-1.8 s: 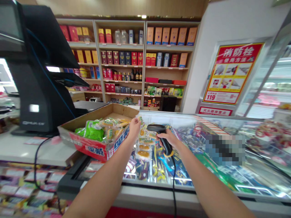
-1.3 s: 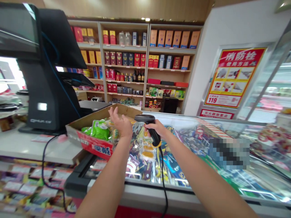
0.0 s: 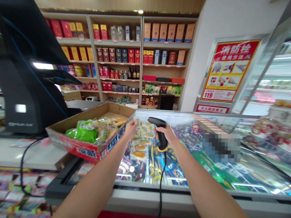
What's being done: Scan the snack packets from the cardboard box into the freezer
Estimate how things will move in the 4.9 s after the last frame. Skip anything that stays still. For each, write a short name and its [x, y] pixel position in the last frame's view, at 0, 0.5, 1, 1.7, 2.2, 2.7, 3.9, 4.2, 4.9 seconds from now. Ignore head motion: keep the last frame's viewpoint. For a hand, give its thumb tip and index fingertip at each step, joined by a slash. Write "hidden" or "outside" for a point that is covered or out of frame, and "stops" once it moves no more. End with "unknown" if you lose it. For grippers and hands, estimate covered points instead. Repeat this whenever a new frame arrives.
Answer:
black barcode scanner: [161, 130] [160, 134] [160, 136] [140, 122] [165, 125] [165, 128] [161, 131] [161, 131] [144, 122]
small clear yellow snack packet: [137, 123] [138, 123] [139, 123] [108, 105] hidden hidden hidden hidden hidden
small clear yellow snack packet: hidden hidden hidden hidden hidden [149, 126] [144, 124] [144, 124] hidden
left hand: [139, 123]/[137, 127] [142, 121]/[139, 123] [141, 121]/[138, 124] [108, 108]/[109, 108] [141, 120]/[141, 118] [149, 124]/[147, 124] [145, 129]/[144, 124] [144, 128]/[144, 124] [109, 111]/[109, 104]
right hand: [156, 128]/[156, 130] [155, 135]/[156, 136] [154, 135]/[157, 139] [133, 121]/[135, 124] [161, 122]/[160, 123] [160, 126]/[161, 128] [156, 132]/[156, 134] [157, 131]/[156, 132] [139, 120]/[138, 121]

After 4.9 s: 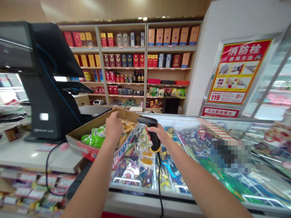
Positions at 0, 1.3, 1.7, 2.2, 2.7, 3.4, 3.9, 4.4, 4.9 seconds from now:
black barcode scanner: [152, 130] [165, 143] [163, 145] [163, 145] [156, 134] [163, 134] [170, 139] [167, 142] [166, 143]
small clear yellow snack packet: hidden [145, 132] [146, 132] [146, 131] [134, 115] hidden hidden hidden hidden
small clear yellow snack packet: hidden hidden hidden hidden hidden hidden [153, 140] [149, 127] [148, 125]
left hand: [119, 119]/[119, 112] [147, 130]/[145, 130] [146, 130]/[145, 130] [147, 129]/[145, 129] [134, 119]/[132, 115] [149, 130]/[150, 129] [156, 144]/[150, 142] [148, 129]/[144, 132] [148, 129]/[147, 128]
right hand: [147, 129]/[146, 130] [159, 142]/[159, 143] [158, 144]/[159, 146] [158, 144]/[159, 147] [151, 132]/[151, 133] [158, 132]/[158, 133] [165, 136]/[165, 137] [162, 140]/[162, 141] [161, 141]/[161, 143]

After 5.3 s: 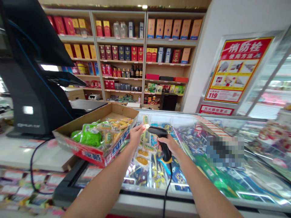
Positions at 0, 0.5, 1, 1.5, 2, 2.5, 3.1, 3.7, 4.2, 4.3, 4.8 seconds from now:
black barcode scanner: [163, 140] [163, 139] [146, 130] [168, 133] [169, 135] [167, 140] [166, 143] [165, 142] [149, 129] [145, 129] [165, 132]
small clear yellow snack packet: [146, 122] [144, 121] [102, 127] hidden hidden hidden hidden hidden hidden hidden hidden
small clear yellow snack packet: hidden hidden hidden hidden [153, 145] [150, 140] [146, 132] [146, 132] [116, 111] hidden hidden
left hand: [146, 127]/[145, 126] [145, 124]/[144, 123] [117, 116]/[114, 118] [151, 126]/[151, 124] [155, 138]/[155, 137] unknown
right hand: [157, 139]/[158, 142] [157, 137]/[157, 139] [140, 128]/[140, 130] [163, 130]/[163, 131] [165, 132]/[165, 134] [162, 138]/[161, 139] [160, 143]/[163, 144] [160, 141]/[161, 144] [144, 128]/[144, 129] [139, 128]/[140, 130] [159, 130]/[159, 132]

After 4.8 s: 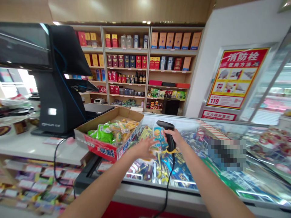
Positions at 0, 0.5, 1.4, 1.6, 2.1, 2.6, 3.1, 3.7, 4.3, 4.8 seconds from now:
black barcode scanner: [169, 133] [172, 139] [171, 139] [171, 139] [170, 140] [153, 129] [162, 132] [169, 138] [167, 143] [166, 144]
clear orange snack packet: [147, 157] [153, 146] [153, 130] [154, 129] [152, 130] [127, 115] hidden hidden hidden hidden
clear orange snack packet: [151, 148] [151, 148] [151, 148] [151, 148] [151, 148] [151, 148] [151, 148] [151, 131] stops
left hand: [156, 155]/[158, 142] [158, 140]/[158, 137] [154, 132]/[150, 133] [155, 132]/[150, 133] [153, 132]/[151, 131] [126, 118]/[129, 115] [149, 137]/[151, 135] [154, 134]/[151, 135] [149, 127]/[145, 129] [149, 128]/[145, 129]
right hand: [164, 131]/[164, 133] [167, 136]/[167, 138] [167, 137]/[165, 138] [166, 138]/[166, 140] [166, 138]/[165, 139] [149, 128]/[148, 129] [158, 130]/[157, 131] [165, 135]/[164, 137] [162, 142]/[162, 143] [161, 143]/[163, 146]

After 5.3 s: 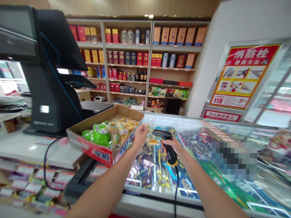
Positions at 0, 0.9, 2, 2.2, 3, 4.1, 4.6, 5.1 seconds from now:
black barcode scanner: [168, 144] [164, 134] [169, 141] [169, 141] [168, 141] [164, 135] [169, 143] [167, 147]
clear orange snack packet: [153, 142] [153, 142] [150, 131] [150, 131] [152, 129] hidden hidden hidden
left hand: [150, 129]/[149, 127] [151, 133]/[152, 128] [154, 135]/[152, 133] [154, 136]/[152, 133] [152, 133]/[153, 130] [149, 130]/[148, 128] [147, 138]/[146, 137] [149, 130]/[145, 132]
right hand: [162, 141]/[162, 143] [159, 132]/[159, 133] [165, 139]/[163, 140] [164, 139]/[164, 140] [163, 138]/[162, 139] [159, 132]/[159, 133] [164, 139]/[164, 141] [161, 145]/[162, 146]

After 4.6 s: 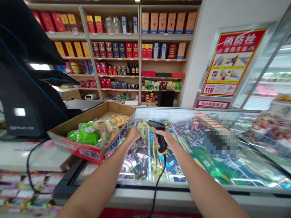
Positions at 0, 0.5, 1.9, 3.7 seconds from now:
black barcode scanner: [160, 134] [158, 138] [150, 128] [156, 141]
red cardboard box: [94, 132] [94, 132] [94, 132] [101, 132]
small clear yellow snack packet: [139, 129] [138, 129] [128, 109] hidden
left hand: [140, 133]/[138, 132] [141, 124]/[136, 127] [129, 112]/[125, 111] [101, 116]/[95, 117]
right hand: [155, 131]/[155, 133] [152, 137]/[153, 138] [144, 125]/[144, 128] [152, 138]/[151, 140]

